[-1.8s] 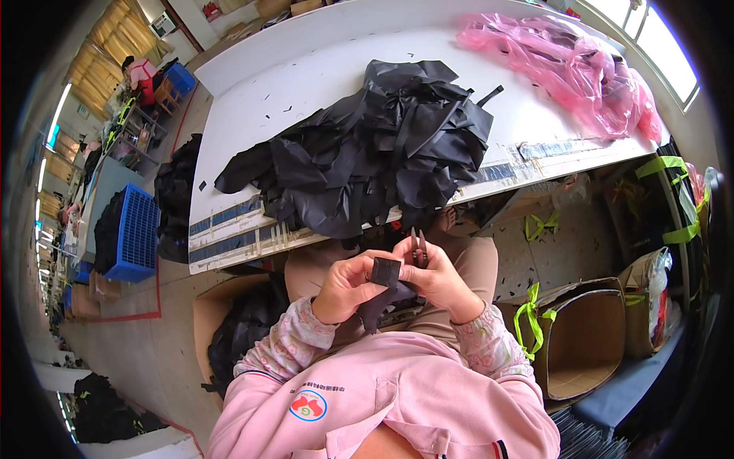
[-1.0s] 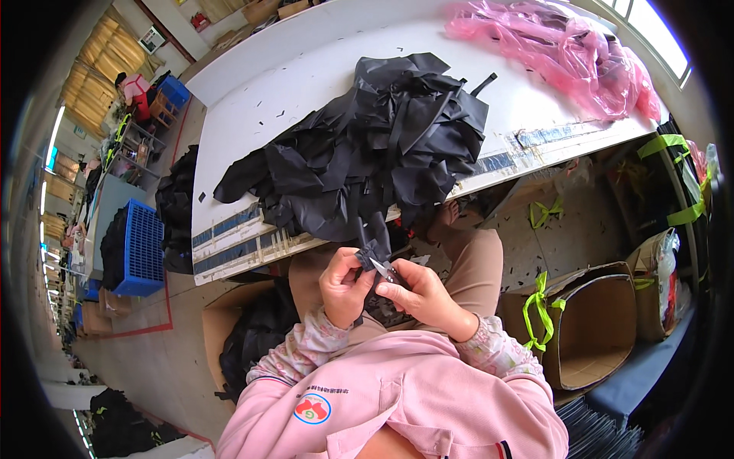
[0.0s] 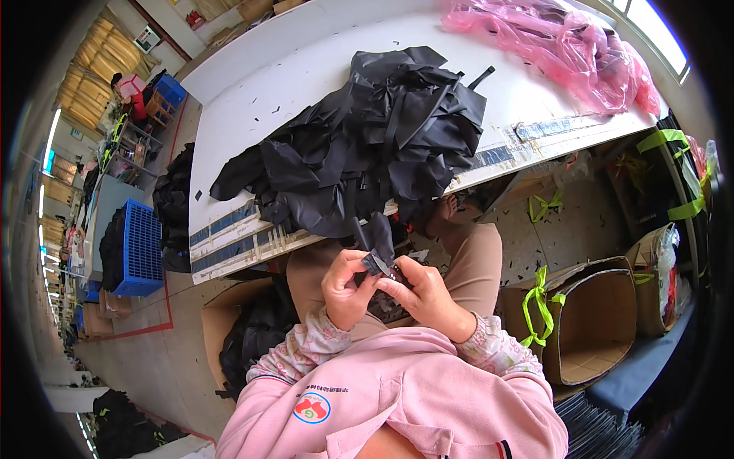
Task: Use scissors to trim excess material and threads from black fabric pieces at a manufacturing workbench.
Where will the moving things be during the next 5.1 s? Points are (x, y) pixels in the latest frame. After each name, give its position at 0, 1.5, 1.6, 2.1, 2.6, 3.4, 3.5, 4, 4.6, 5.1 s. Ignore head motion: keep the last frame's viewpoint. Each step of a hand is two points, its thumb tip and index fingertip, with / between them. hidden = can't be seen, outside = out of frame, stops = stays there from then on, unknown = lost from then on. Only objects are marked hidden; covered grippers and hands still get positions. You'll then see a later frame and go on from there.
small metal scissors (thread snips): (389, 271) (402, 280) (404, 280) (408, 289) (398, 309) (407, 300) (412, 294) (400, 282) stops
black fabric piece: (376, 249) (386, 290) (387, 289) (389, 302) (388, 329) (390, 325) (389, 321) (385, 292) (388, 290) (390, 289)
left hand: (379, 274)/(374, 267) (382, 296)/(388, 287) (381, 298)/(388, 288) (373, 303)/(379, 298) (371, 320)/(375, 320) (376, 321)/(378, 319) (375, 314)/(378, 315) (384, 280)/(389, 272) stops
right hand: (380, 285)/(399, 282) (398, 300)/(419, 287) (399, 300)/(420, 289) (406, 307)/(424, 294) (403, 330)/(410, 308) (409, 320)/(417, 305) (412, 313)/(423, 300) (397, 302)/(412, 282) (397, 298)/(414, 283) (399, 296)/(420, 284)

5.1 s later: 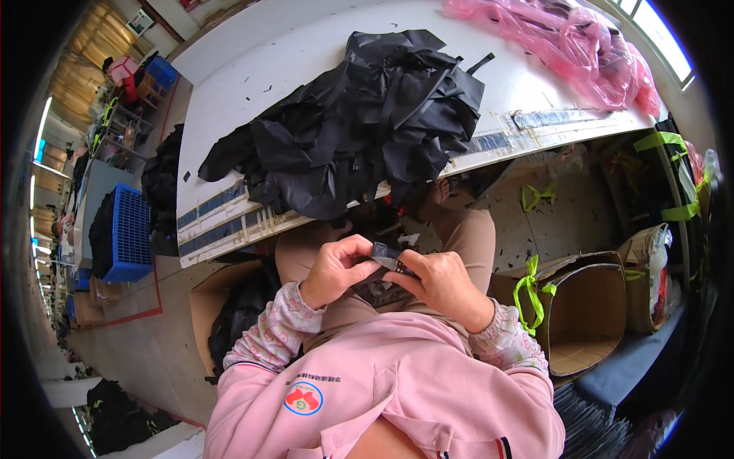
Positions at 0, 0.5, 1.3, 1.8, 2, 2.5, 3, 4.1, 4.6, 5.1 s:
small metal scissors (thread snips): (395, 265) (414, 248) (419, 263) (398, 230) (401, 274) (412, 279) (421, 238) (459, 241) (405, 250) (403, 251)
black fabric piece: (382, 273) (301, 280) hidden hidden hidden hidden hidden hidden hidden hidden
black fabric piece: (232, 153) (232, 153) (220, 157) (339, 225) (340, 253) (303, 234) (339, 240) (376, 253) (367, 291) (368, 292)
left hand: (376, 267)/(381, 258) (269, 326)/(267, 322) (276, 151)/(272, 156) (367, 270)/(373, 274) (294, 224)/(322, 228) (317, 230)/(312, 221) (353, 273)/(354, 250) (362, 252)/(363, 237) (365, 251)/(356, 230) (364, 242)/(370, 236)
right hand: (391, 281)/(413, 269) (408, 263)/(423, 249) (409, 269)/(418, 264) (376, 246)/(372, 231) (391, 277)/(383, 262) (414, 287)/(407, 272) (387, 259)/(384, 220) (435, 219)/(447, 199) (384, 254)/(391, 241) (384, 259)/(390, 247)

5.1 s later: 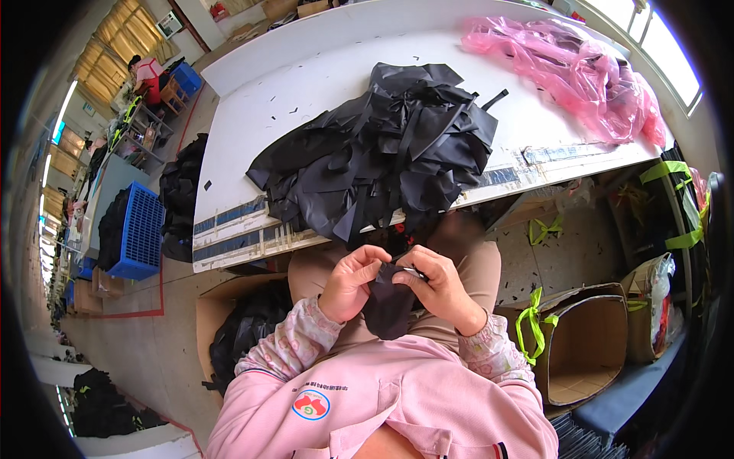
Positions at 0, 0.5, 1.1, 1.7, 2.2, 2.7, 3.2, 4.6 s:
small metal scissors (thread snips): (414, 273) (415, 270) (420, 259) (391, 280) (393, 279) (395, 280) (398, 281) (412, 291)
black fabric piece: (388, 298) (390, 299) (385, 293) (378, 262) (382, 263) (385, 264) (390, 265) (391, 300)
left hand: (378, 262)/(385, 257) (387, 289)/(391, 275) (383, 283)/(384, 277) (375, 276)/(375, 269) (380, 279)/(379, 272) (385, 286)/(381, 277) (386, 289)/(384, 280) (384, 305)/(387, 300)
right hand: (397, 280)/(403, 269) (401, 275)/(409, 271) (401, 265)/(409, 253) (381, 292)/(388, 296) (383, 293)/(397, 293) (384, 293)/(403, 292) (387, 293)/(408, 295) (405, 307)/(422, 301)

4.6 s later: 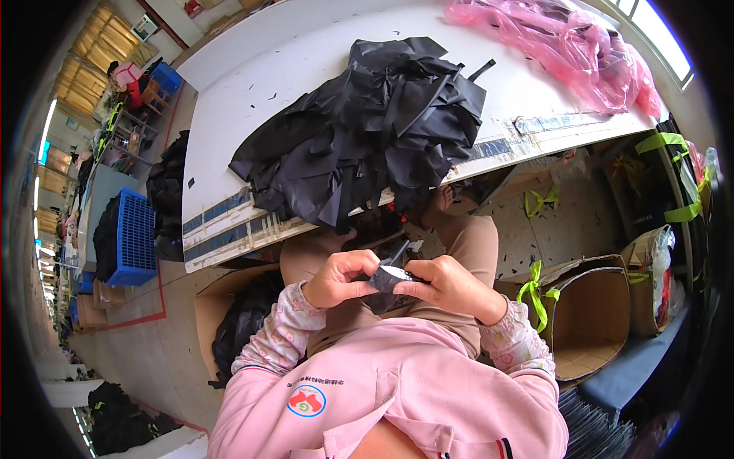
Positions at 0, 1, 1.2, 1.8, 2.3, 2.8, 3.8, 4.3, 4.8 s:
small metal scissors (thread snips): (405, 275) (394, 298) (395, 298) (405, 276) (394, 268) (393, 270) (400, 255) (418, 276) (394, 277)
black fabric piece: (384, 286) (376, 316) (376, 317) (372, 300) (376, 282) (375, 285) hidden hidden hidden
left hand: (377, 291)/(379, 286) (365, 308)/(370, 309) (364, 310)/(371, 311) (377, 286)/(380, 282) (378, 272)/(378, 266) (380, 276)/(379, 268) (281, 281)/(274, 281) (309, 172)/(305, 172) (338, 218)/(327, 207)
right hand: (399, 293)/(416, 285) (397, 318)/(410, 300) (398, 318)/(409, 301) (402, 299)/(420, 285) (389, 287)/(410, 273) (389, 288)/(411, 276) (396, 268)/(409, 256) (412, 284)/(422, 277) (388, 285)/(397, 276)

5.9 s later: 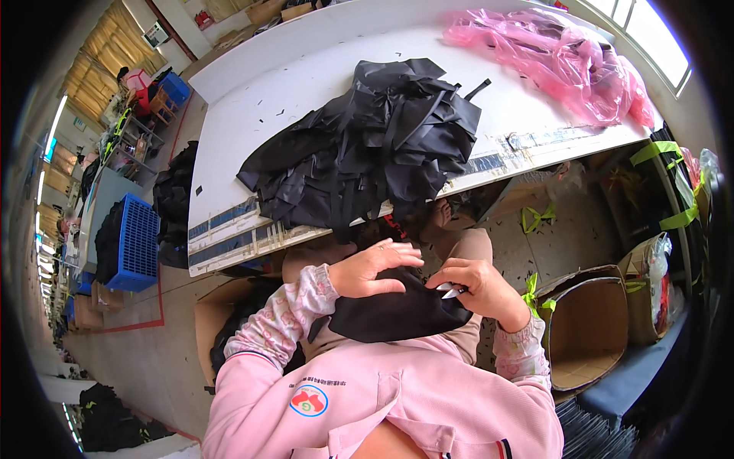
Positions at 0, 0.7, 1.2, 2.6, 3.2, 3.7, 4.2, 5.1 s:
small metal scissors (thread snips): (452, 290) (444, 240) (431, 229) (448, 251) (457, 243) (411, 254) (411, 259) (411, 247)
black fabric piece: (396, 310) (383, 205) (391, 234) (386, 270) (395, 254) (377, 277) (378, 284) (386, 284)
left hand: (404, 291)/(421, 266) (382, 215)/(368, 210) (379, 237)/(389, 236) (379, 249)/(379, 236) (375, 256)/(376, 237) (377, 256)/(375, 243) (377, 258)/(380, 251) (381, 276)/(385, 267)
right hand: (456, 293)/(434, 285) (427, 242)/(432, 221) (406, 242)/(408, 228) (425, 260)/(434, 259) (436, 241)/(446, 225) (394, 257)/(403, 250) (393, 264)/(400, 260) (390, 258)/(396, 243)

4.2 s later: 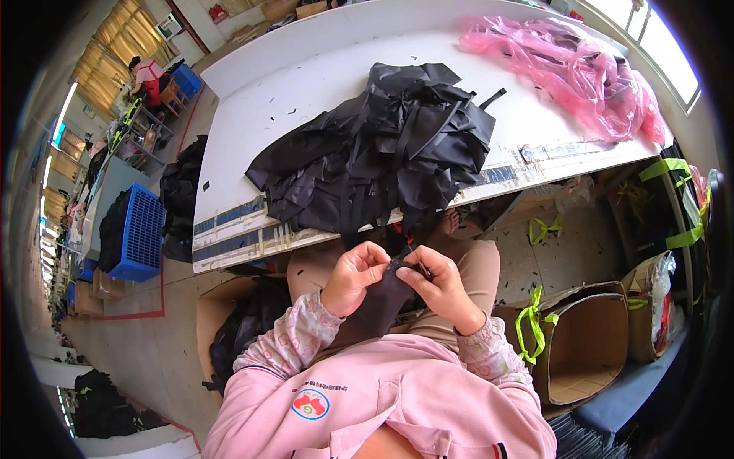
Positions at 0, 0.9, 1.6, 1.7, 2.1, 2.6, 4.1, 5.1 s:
small metal scissors (thread snips): (421, 270) (421, 258) (395, 276) (393, 274) (399, 274) (404, 275) (409, 305) (413, 299)
black fabric piece: (385, 294) (394, 294) (382, 272) (382, 271) (384, 273) (389, 283) (382, 318) (379, 322)
left hand: (386, 267)/(389, 259) (390, 285)/(394, 277) (381, 273)/(382, 264) (382, 273)/(382, 267) (383, 275)/(385, 268) (384, 279)/(388, 271) (373, 312)/(380, 313) (381, 319)/(386, 318)
right hand: (402, 274)/(410, 270) (399, 267)/(406, 252) (386, 287)/(401, 290) (386, 286)/(402, 287) (388, 285)/(404, 287) (398, 287)/(410, 292) (409, 323)/(424, 308) (411, 319)/(425, 307)

